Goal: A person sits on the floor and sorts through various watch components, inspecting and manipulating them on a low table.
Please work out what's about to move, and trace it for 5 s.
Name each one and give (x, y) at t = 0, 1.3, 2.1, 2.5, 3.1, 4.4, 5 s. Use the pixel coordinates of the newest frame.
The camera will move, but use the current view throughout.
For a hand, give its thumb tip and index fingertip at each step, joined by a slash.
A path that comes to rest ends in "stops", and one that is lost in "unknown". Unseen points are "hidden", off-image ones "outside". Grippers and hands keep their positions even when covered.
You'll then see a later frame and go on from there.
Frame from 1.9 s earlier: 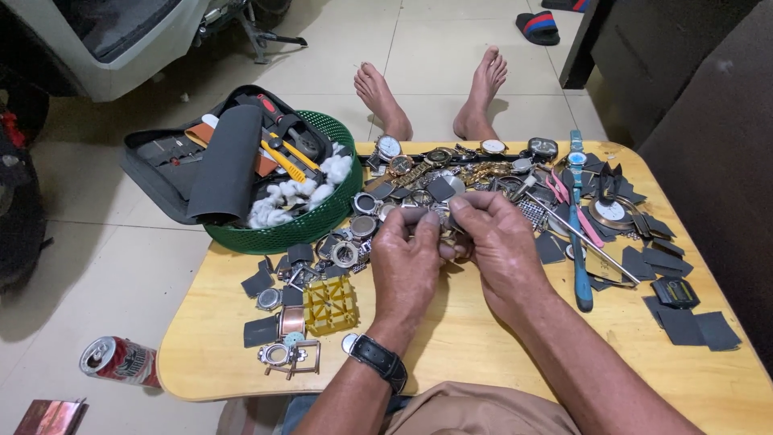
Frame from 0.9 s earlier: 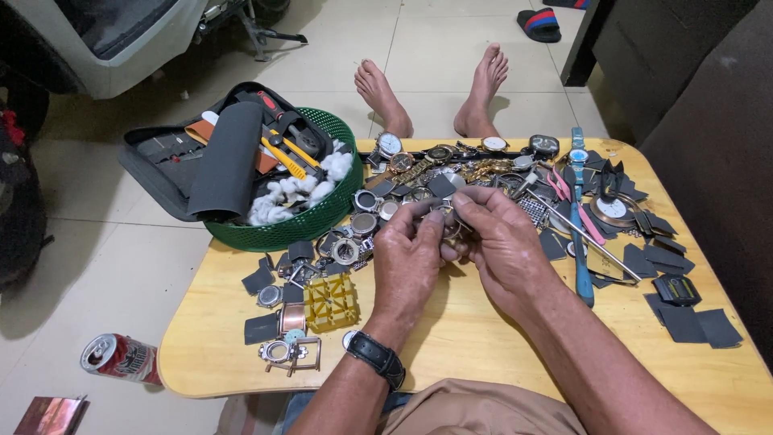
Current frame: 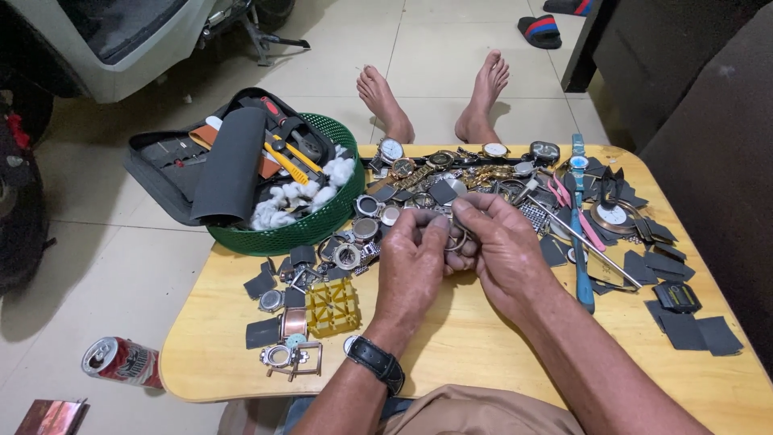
round silver watch case: (453, 236) (453, 234) (463, 238) (471, 240) (455, 239) (447, 230) (449, 230)
left hand: (438, 220)/(443, 220) (437, 219)/(445, 224) (451, 220)/(457, 224) (462, 226)/(470, 235) (444, 225)/(453, 223) (431, 218)/(436, 211) (431, 216)/(438, 212)

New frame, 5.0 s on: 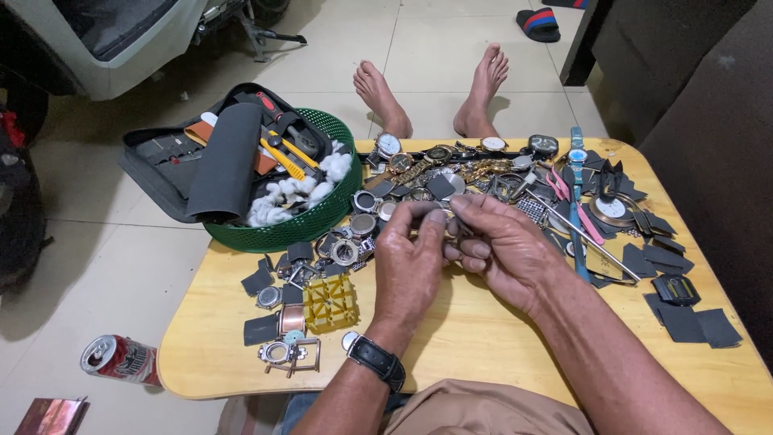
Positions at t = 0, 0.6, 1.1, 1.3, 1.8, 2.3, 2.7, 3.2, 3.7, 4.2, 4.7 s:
round silver watch case: (449, 226) (445, 231) (451, 231) (453, 231) (463, 236) (461, 234) (453, 231) (461, 233) (460, 234) (446, 228) (446, 228)
left hand: (431, 212)/(438, 208) (429, 215)/(438, 214) (433, 217)/(443, 219) (434, 216)/(444, 217) (443, 218)/(452, 222) (444, 218)/(453, 222) (436, 216)/(445, 219) (452, 218)/(457, 221) (449, 223)/(458, 227) (433, 216)/(444, 222) (426, 218)/(442, 224)

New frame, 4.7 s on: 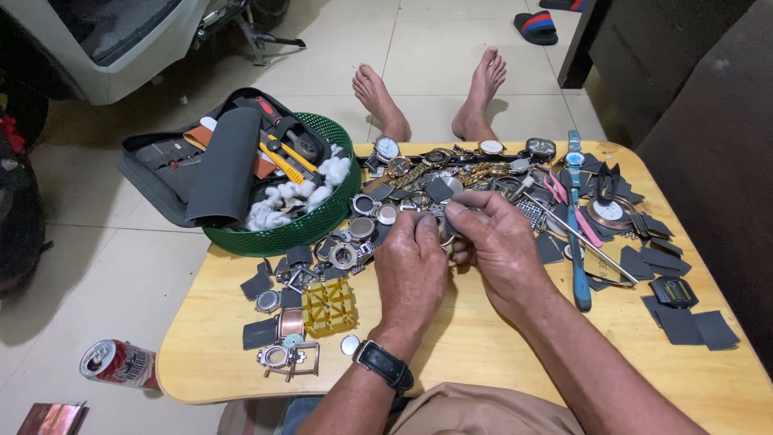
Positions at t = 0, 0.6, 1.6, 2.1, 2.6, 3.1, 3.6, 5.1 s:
small dark gray sandpaper piece: (453, 226) (459, 227) (452, 230) (458, 219) (458, 221) (464, 219) (470, 219) (458, 234)
left hand: (425, 222)/(440, 227) (440, 220)/(454, 222) (419, 219)/(431, 215) (443, 222)/(454, 221) (440, 225)/(456, 223) (441, 226)/(459, 229) (443, 224)/(443, 214) (427, 225)/(436, 219)
right hand: (450, 209)/(456, 201) (452, 206)/(454, 200) (448, 210)/(449, 200) (458, 200)/(460, 199) (451, 203)/(460, 203) (463, 200)/(468, 204) (475, 205)/(483, 191) (458, 221)/(467, 205)

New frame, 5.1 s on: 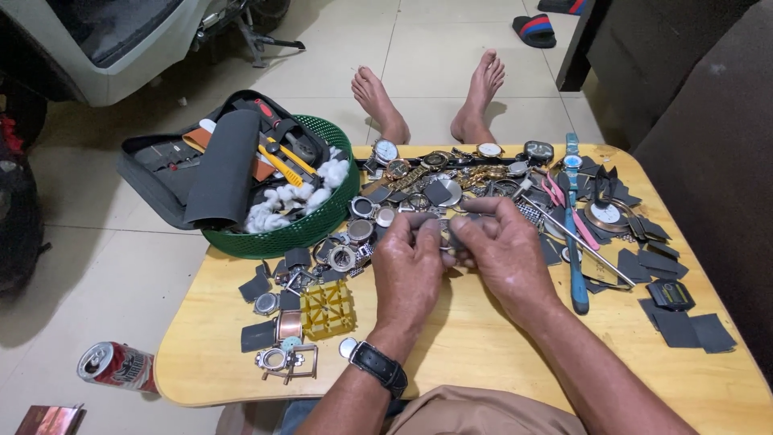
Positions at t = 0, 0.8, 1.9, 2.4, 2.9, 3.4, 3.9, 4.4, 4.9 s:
right hand: (457, 223)/(466, 207) (468, 211)/(474, 204) (457, 218)/(469, 205) (463, 209)/(472, 201) (456, 222)/(466, 207) (461, 213)/(472, 202) (455, 222)/(467, 210) stops

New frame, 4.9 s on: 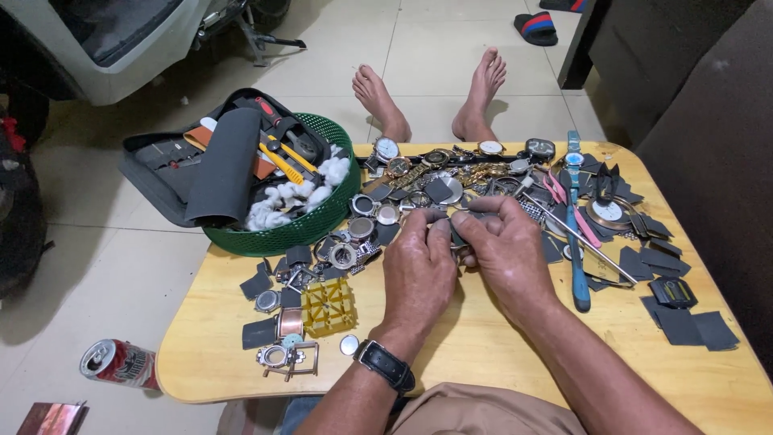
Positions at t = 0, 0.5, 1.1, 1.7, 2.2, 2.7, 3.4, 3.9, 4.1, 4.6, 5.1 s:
right hand: (456, 217)/(470, 207) (465, 213)/(475, 205) (466, 207)/(475, 198) (472, 210)/(480, 202) (461, 221)/(474, 211) (464, 215)/(473, 210) (463, 211)/(471, 203) (459, 222)/(470, 207) (465, 218)/(475, 205) stops

